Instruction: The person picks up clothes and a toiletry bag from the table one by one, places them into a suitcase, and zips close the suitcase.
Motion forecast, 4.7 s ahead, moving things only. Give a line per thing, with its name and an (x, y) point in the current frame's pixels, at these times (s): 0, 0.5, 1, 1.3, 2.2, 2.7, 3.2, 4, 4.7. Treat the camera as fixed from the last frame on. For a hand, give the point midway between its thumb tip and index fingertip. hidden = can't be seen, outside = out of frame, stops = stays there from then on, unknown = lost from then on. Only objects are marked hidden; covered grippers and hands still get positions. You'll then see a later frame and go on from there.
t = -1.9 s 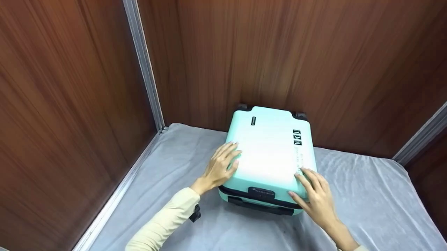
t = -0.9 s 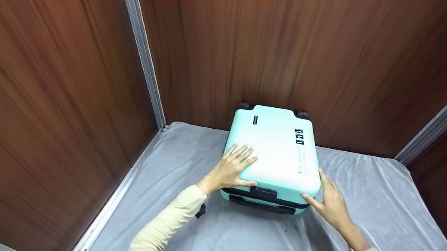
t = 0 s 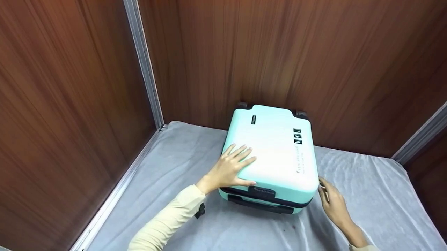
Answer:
right hand: (322, 180) (316, 181) (318, 186) (319, 189) (320, 197) (320, 206) (311, 211) (308, 216) (304, 214)

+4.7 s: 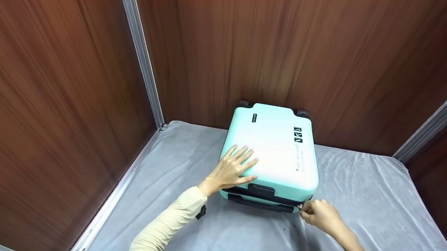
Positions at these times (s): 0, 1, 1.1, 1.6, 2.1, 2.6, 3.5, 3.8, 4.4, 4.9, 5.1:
left hand: (262, 167) (277, 202) (279, 207) (296, 211) (300, 214) (294, 210) (297, 209) (291, 210) stops
right hand: (305, 212) (303, 211) (303, 211) (302, 211) (302, 211) (305, 207) (294, 177) stops

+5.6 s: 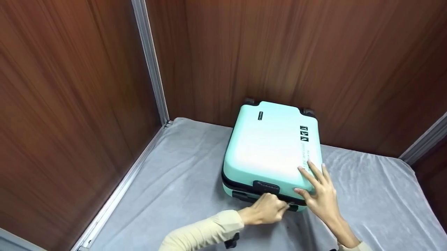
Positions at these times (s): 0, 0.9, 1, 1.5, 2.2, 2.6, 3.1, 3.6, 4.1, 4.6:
left hand: (286, 207) (268, 201) (264, 200) (249, 196) (237, 192) (228, 186) (225, 181) (220, 179) (220, 175) (219, 175)

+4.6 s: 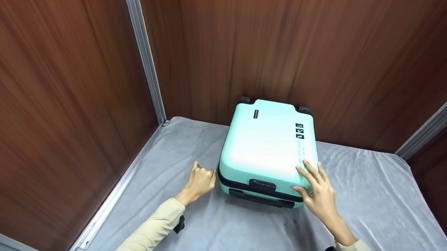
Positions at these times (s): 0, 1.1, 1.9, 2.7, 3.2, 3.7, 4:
left hand: (215, 174) (219, 163) (221, 155) (221, 155) (225, 145) (227, 138) unknown
right hand: (298, 175) (298, 176) (298, 176) (299, 176) (303, 173) (320, 162) unknown

